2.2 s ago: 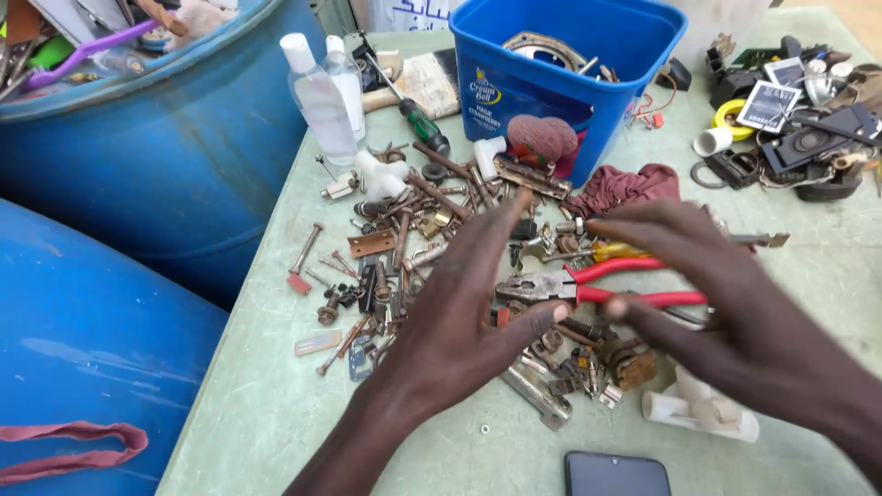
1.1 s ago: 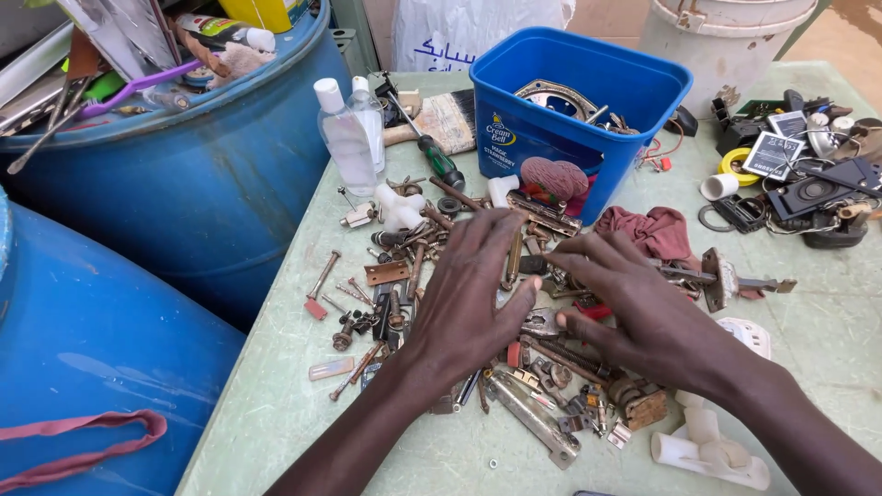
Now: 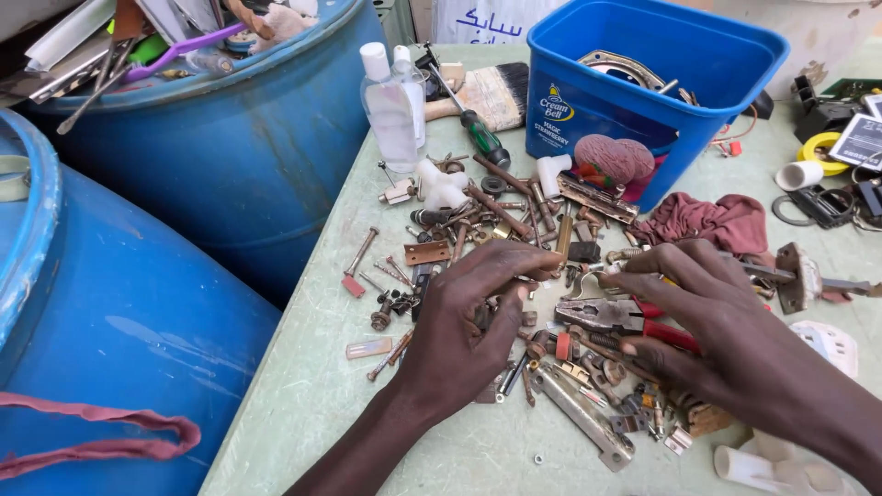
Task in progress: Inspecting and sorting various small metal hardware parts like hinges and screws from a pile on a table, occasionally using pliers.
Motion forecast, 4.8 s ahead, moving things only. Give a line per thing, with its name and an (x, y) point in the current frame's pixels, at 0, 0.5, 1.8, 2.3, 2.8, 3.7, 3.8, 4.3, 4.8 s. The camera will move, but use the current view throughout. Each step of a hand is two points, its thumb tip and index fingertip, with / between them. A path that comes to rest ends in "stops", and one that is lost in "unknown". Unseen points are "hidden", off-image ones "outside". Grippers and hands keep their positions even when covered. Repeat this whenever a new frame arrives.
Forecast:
long silver metal latch plate: (584, 417) (592, 377) (704, 365) (729, 345) (713, 347) (712, 346) (713, 345) (710, 344) (709, 322)
left hand: (516, 296)/(558, 254) (505, 308)/(527, 301) (572, 384)/(583, 363) (578, 354)/(589, 352) (515, 282)/(532, 237) (484, 237)/(507, 214) (494, 244)/(520, 216) (496, 235)/(499, 252) (500, 201)/(513, 207)
right hand: (617, 354)/(597, 289) (592, 381)/(612, 389) (675, 374)/(636, 341) (695, 361)/(651, 338) (692, 367)/(659, 308) (687, 359)/(665, 316) (687, 358)/(665, 319) (678, 359)/(660, 317) (699, 345)/(669, 302)

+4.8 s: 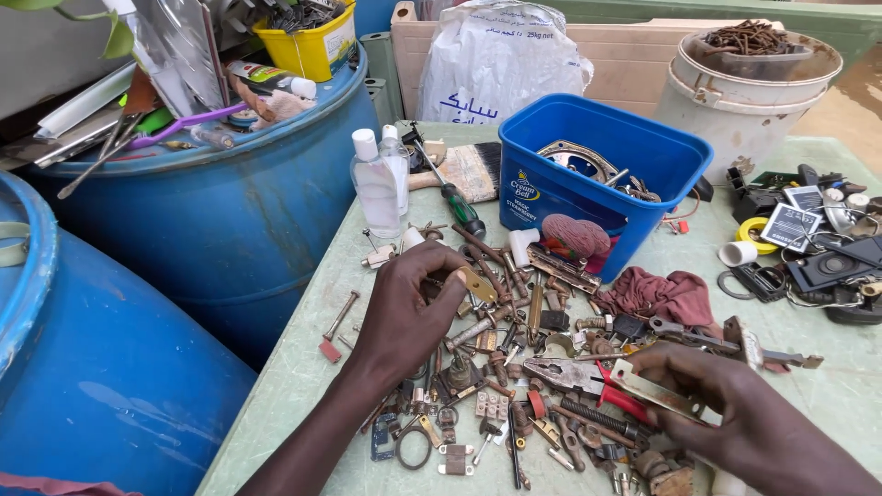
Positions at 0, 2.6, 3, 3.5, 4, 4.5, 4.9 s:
brass padlock with steel shackle: (535, 309) hidden (508, 289) (582, 349) (623, 362) (651, 354) (636, 358)
rusty metal barrel bolt: (562, 271) (582, 291) (589, 306) stops
left hand: (466, 279)/(478, 284) (535, 304)/(520, 328) (489, 298)/(492, 301) (541, 347)/(549, 340) (560, 369)/(570, 335) (546, 356)/(547, 356) (534, 360)/(536, 311)

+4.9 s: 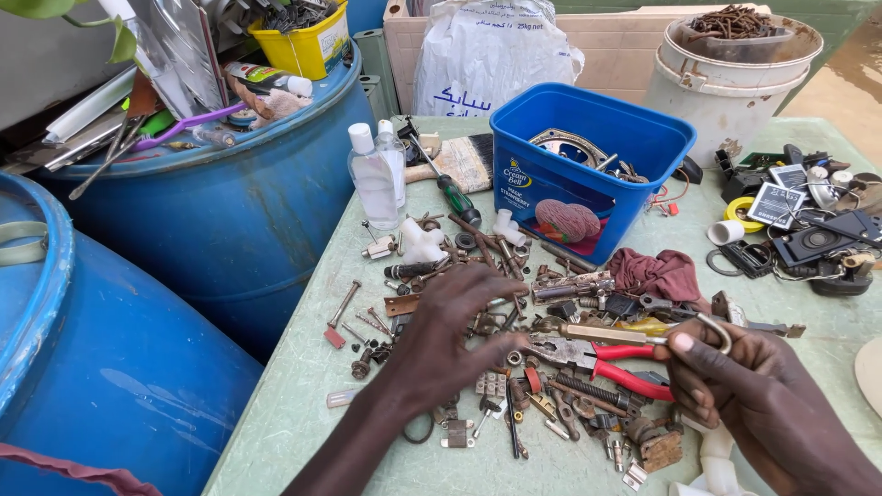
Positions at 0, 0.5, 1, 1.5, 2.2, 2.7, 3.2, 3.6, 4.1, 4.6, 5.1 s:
brass padlock with steel shackle: (623, 336) (601, 353) (593, 346) (596, 350) (602, 354) (596, 361) (593, 364) (591, 368) (598, 362) stops
left hand: (522, 341)/(524, 294) (565, 354)/(560, 357) (553, 343)/(554, 339) (559, 342)/(557, 343) (569, 355)/(574, 340) (566, 355)/(575, 343) (567, 354)/(563, 352) (564, 377)/(570, 355) (571, 362)/(555, 366) (570, 367)/(563, 354) (571, 374)/(559, 349)
right hand: (670, 336)/(676, 369) (652, 362)/(632, 356) (647, 365)/(629, 366) (668, 339)/(650, 394) (638, 375)/(639, 373) (650, 350)/(630, 399) (623, 380)/(618, 377) (624, 378)/(622, 378) (638, 365)/(631, 369) stops

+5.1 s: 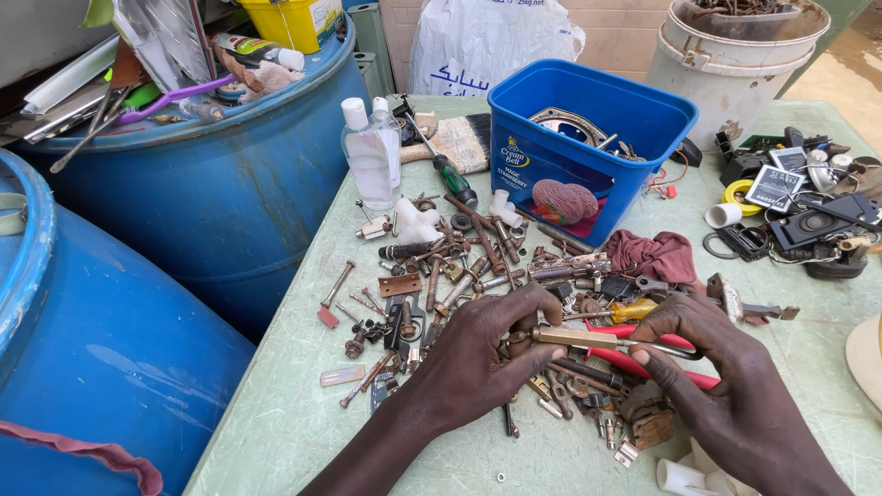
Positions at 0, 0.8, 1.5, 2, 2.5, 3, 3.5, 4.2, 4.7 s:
brass padlock with steel shackle: (593, 339) (588, 343) (592, 348) (584, 338) (592, 348) (585, 363) (595, 359) stops
left hand: (570, 354)/(559, 330) (571, 359)/(557, 335) (564, 336)/(545, 368) (565, 344)/(564, 338) (572, 344)/(568, 349) (567, 340)/(545, 364) (575, 354)/(571, 356) (581, 353)/(576, 360) (582, 377)/(571, 360)
right hand: (638, 346)/(634, 350) (636, 349)/(631, 350) (631, 360)/(637, 364) (628, 366)/(610, 335) (620, 361)/(611, 355) (611, 373)/(607, 368) (625, 363)/(640, 377) (619, 370)/(619, 373) (624, 368)/(632, 374)

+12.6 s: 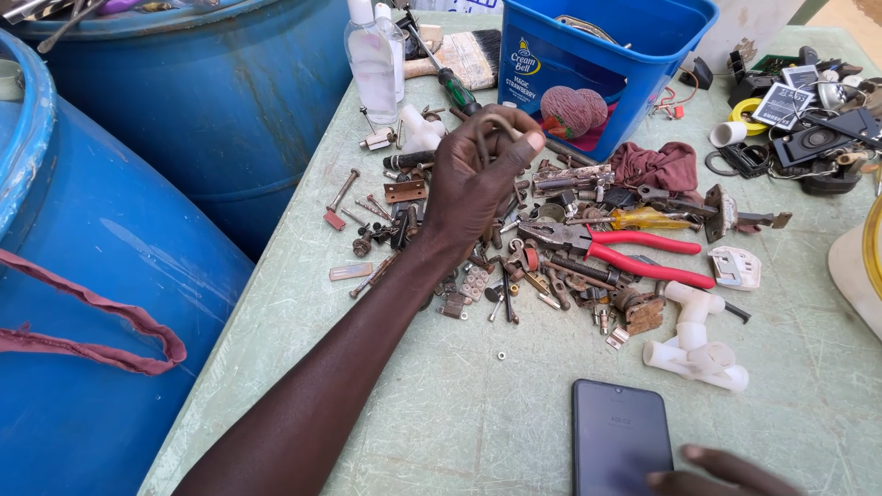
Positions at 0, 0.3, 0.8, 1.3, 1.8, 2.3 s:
brass padlock with steel shackle: (493, 138) (559, 203) (580, 250) (584, 222) (584, 226) (591, 226)
left hand: (538, 139)/(539, 138) (573, 203)/(597, 184) (586, 247)/(593, 215) (550, 209)/(552, 229) (560, 220)/(572, 203) (562, 198)/(542, 240)
right hand: outside/(675, 495) (728, 287)/(714, 242) (598, 245)/(611, 295) (665, 221)/(648, 249) (656, 224)/(605, 232) (628, 251)/(613, 248)

